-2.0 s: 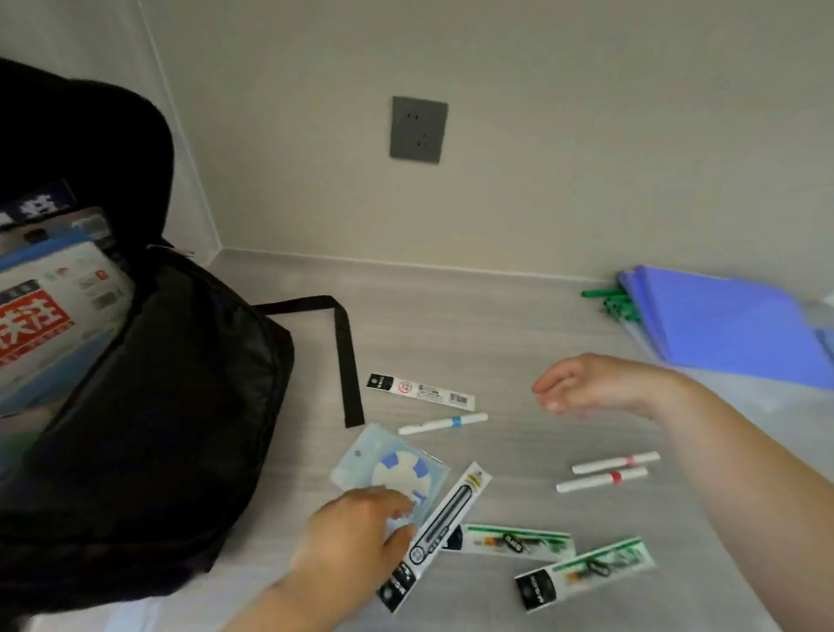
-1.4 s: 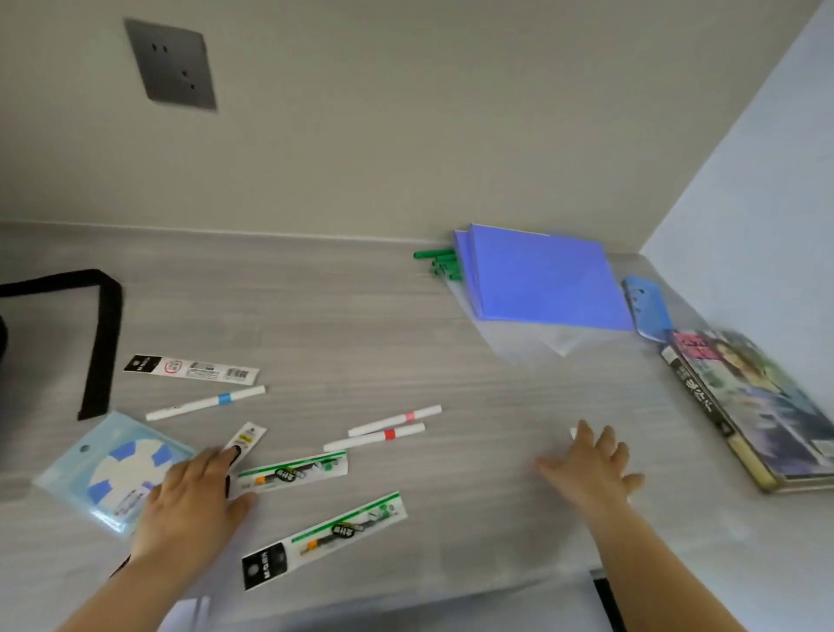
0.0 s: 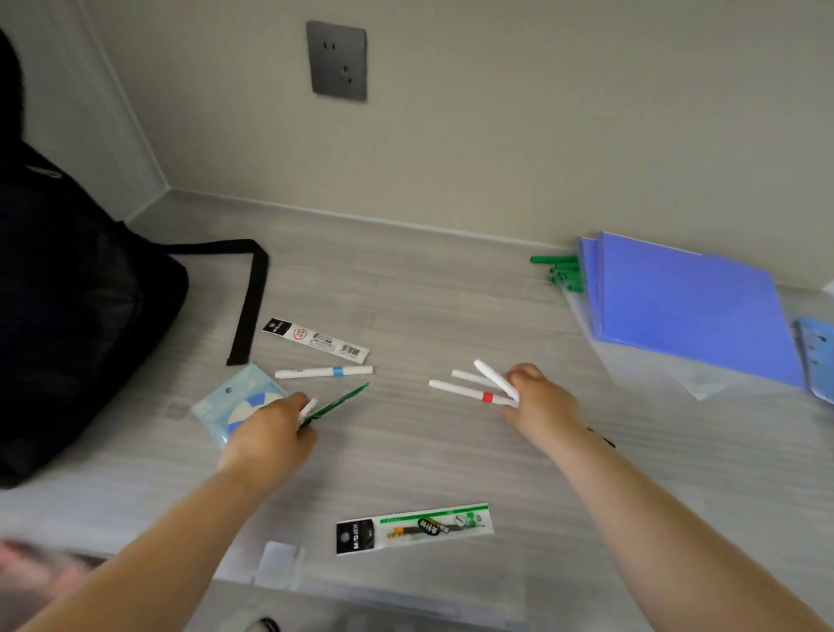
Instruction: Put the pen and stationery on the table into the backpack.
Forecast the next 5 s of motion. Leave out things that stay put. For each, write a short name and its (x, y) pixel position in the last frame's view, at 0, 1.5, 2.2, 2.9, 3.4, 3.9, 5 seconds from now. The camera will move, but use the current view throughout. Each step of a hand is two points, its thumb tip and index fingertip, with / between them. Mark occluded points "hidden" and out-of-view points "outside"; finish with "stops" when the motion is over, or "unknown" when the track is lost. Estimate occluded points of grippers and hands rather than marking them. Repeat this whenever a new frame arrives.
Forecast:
black backpack: (72, 293) (72, 293) (72, 293) outside outside outside outside
white marker with blue band: (325, 371) (316, 362) (28, 104) hidden hidden hidden hidden
white marker with red band: (473, 394) (322, 367) outside outside hidden hidden hidden
white marker with black band: (506, 386) (316, 354) outside hidden hidden hidden hidden
black and white refill pack: (305, 410) (145, 419) outside outside outside outside hidden
green and white refill pack: (332, 405) (174, 397) outside outside outside outside outside
left hand: (301, 418)/(302, 418) (168, 408)/(160, 425) outside outside outside outside outside
right hand: (502, 401)/(503, 384) (327, 366)/(331, 359) outside outside outside outside (1, 239)/outside

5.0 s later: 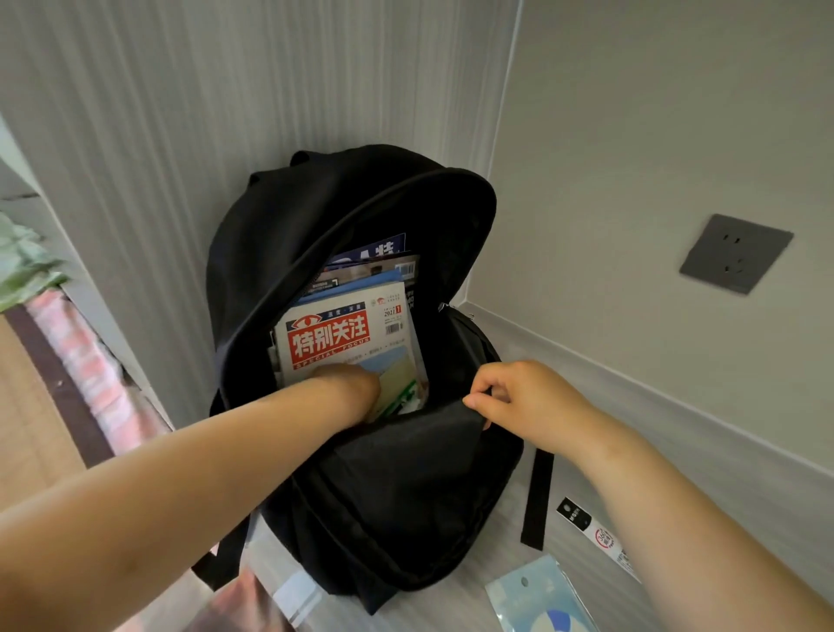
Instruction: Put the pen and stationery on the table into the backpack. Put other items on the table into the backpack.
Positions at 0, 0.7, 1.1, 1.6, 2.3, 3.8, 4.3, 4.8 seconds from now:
black backpack: (365, 371) (355, 366) (349, 364) (339, 356) (339, 356) (339, 356) (339, 356) (361, 366)
white refill pack with red logo: (607, 543) (607, 543) (607, 543) (601, 532) outside (567, 629) (625, 530) (381, 360)
light blue sticky note packet: (541, 602) (541, 602) (541, 602) (541, 602) (541, 602) outside (571, 550) (336, 398)
green and white refill pack: (400, 399) (412, 385) stops
green and white refill pack: hidden hidden hidden hidden outside outside (592, 530) (359, 377)
left hand: (361, 386)/(355, 391) (350, 380)/(340, 379) (361, 392)/(355, 400) (456, 575)/(474, 525) outside outside/(517, 615) (407, 483)/(402, 454) (366, 475)/(364, 499)
right hand: (458, 394)/(476, 412) (446, 393)/(463, 410) (453, 390)/(442, 380) (625, 584)/(628, 546) outside outside/(591, 602) (594, 559)/(595, 548) (384, 377)/(374, 373)

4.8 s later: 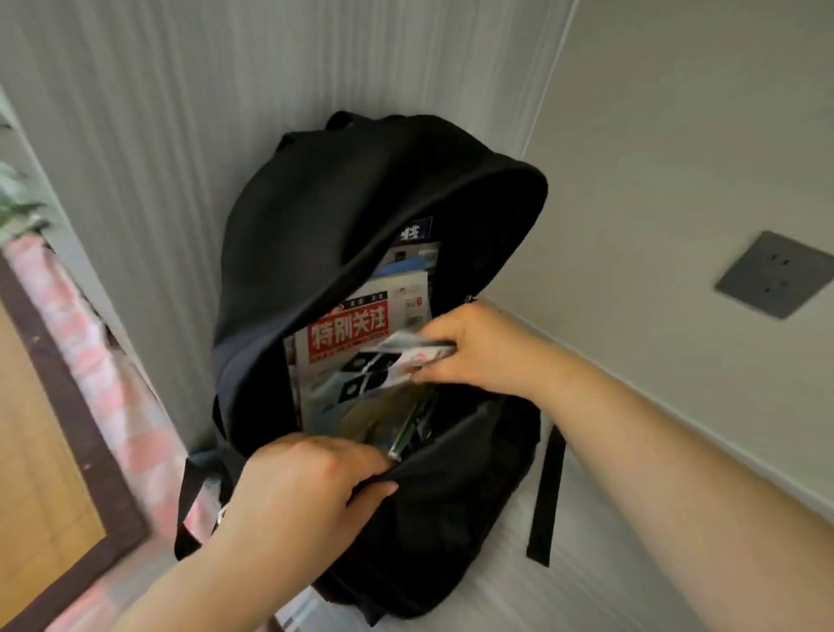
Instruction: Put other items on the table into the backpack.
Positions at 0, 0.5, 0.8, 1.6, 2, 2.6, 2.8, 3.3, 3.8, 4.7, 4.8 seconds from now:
light blue sticky note packet: (349, 391) (393, 444) (398, 426) hidden hidden hidden hidden hidden hidden hidden hidden
white magazines with red title: (362, 339) (362, 339) (362, 339) (356, 342) (364, 345) (378, 334) (382, 327) (404, 344) (389, 339) (388, 400) (386, 400)
left hand: (393, 496)/(385, 518) (385, 506)/(380, 530) (395, 491)/(386, 509) (305, 306)/(269, 305) (360, 372)/(347, 343) (356, 343)/(350, 322) (356, 303)/(362, 298) (402, 309)/(401, 304) (373, 335)/(375, 323) (385, 424)/(389, 416) (387, 412)/(392, 402)
right hand: (408, 377)/(397, 371) (406, 427)/(408, 424) (425, 434)/(430, 435) (349, 307)/(332, 243) (370, 322)/(365, 286) (385, 400)/(367, 382) (400, 394)/(393, 392) (460, 397)/(454, 413) (454, 395)/(441, 405) (420, 402)/(391, 363) (410, 396)/(400, 391)

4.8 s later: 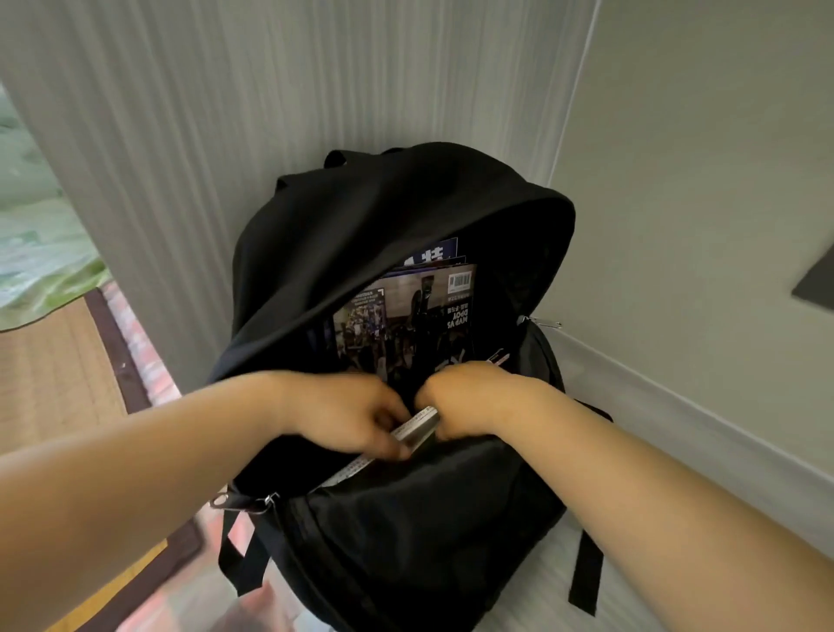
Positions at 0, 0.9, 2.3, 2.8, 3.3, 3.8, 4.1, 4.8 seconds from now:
black backpack: (397, 391) (397, 391) (397, 391) (397, 391) (397, 391) (397, 391) (397, 391) (382, 402)
white magazines with red title: (408, 430) (424, 467) (417, 439) (423, 442) (434, 443) (429, 422) (399, 409) (358, 399)
dark-covered magazines: (401, 323) (431, 350) (396, 349) (410, 367) (396, 366) (386, 373) (384, 371) (354, 360)
left hand: (402, 444)/(410, 432) (422, 351)/(418, 296) (397, 338)/(391, 339) (418, 370)/(405, 327) (406, 356)/(416, 329) (413, 367)/(419, 344) (414, 359)/(422, 339) (216, 408)/(181, 459)
right hand: (430, 427)/(421, 420) (446, 445)/(432, 436) (424, 424)/(397, 393) (433, 437)/(428, 430) (440, 440)/(446, 439) (448, 426)/(441, 413) (425, 413)/(418, 401) (496, 281)/(511, 293)

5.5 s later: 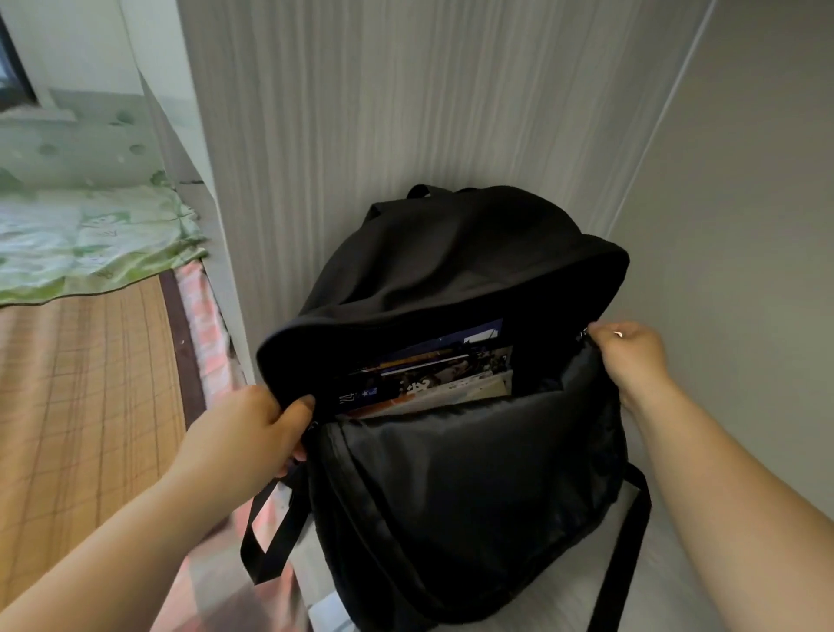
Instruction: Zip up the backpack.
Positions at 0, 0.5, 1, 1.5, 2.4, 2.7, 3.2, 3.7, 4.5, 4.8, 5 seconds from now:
black backpack: (450, 404) (435, 410) (426, 412) (426, 409) (426, 400) (434, 404) (432, 413) (421, 422) (412, 416) (393, 422) (381, 433)
left hand: (303, 389)/(296, 455) (296, 372)/(285, 419) (321, 469)/(306, 450) (318, 478)/(300, 476) (324, 464)/(304, 485) (335, 451)/(338, 444) (339, 426)/(341, 415) (294, 425)/(279, 450) (323, 436)/(303, 440) (294, 473)/(271, 483) (296, 452)/(281, 437)
right hand: (587, 326)/(577, 338) (277, 455)/(312, 427) (315, 451)/(304, 446) (328, 451)/(314, 447) (336, 412)/(345, 444) (334, 412)/(337, 441) (319, 388)/(334, 400) (278, 475)/(297, 448) (308, 442)/(324, 450) (337, 282)/(351, 294) (376, 237)/(387, 251)

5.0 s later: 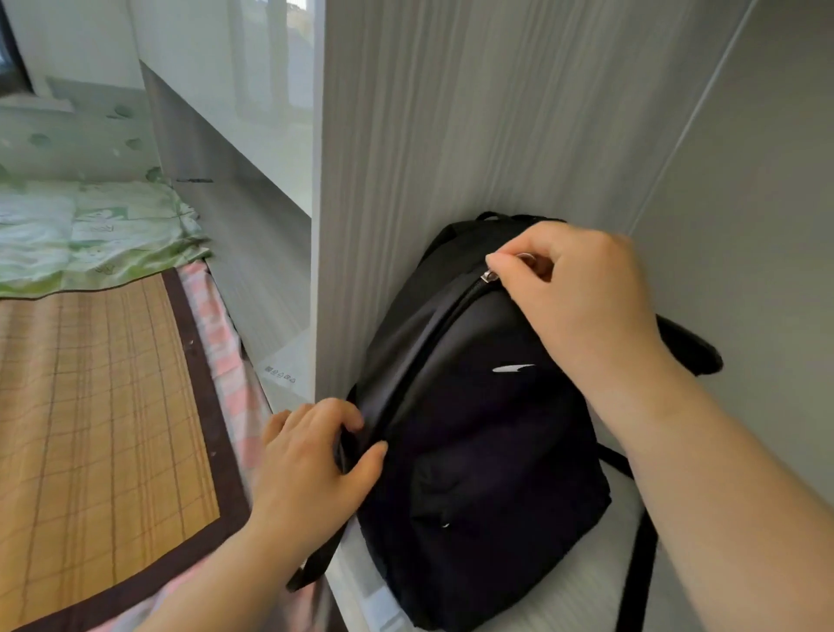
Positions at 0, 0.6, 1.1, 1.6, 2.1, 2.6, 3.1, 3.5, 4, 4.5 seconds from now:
black backpack: (489, 424) (490, 417) (508, 413) (476, 373) (497, 360) (501, 372) (491, 362) (490, 356) (478, 353) (508, 363)
left hand: (393, 441)/(370, 428) (461, 330)/(435, 343) (649, 248)/(621, 251) (591, 244)/(607, 252) (700, 261)/(684, 256) (657, 291)/(627, 273) (639, 341)/(641, 333) (585, 353)/(590, 348) (620, 287)/(608, 290) (617, 241)/(606, 242)
right hand: (487, 247)/(489, 260) (540, 242)/(538, 245) (672, 363)/(659, 354) (584, 355)/(579, 344) (611, 337)/(624, 361) (626, 347)/(628, 359) (627, 336)/(627, 351) (624, 335)/(612, 348) (579, 362)/(573, 376) (612, 256)/(604, 262)

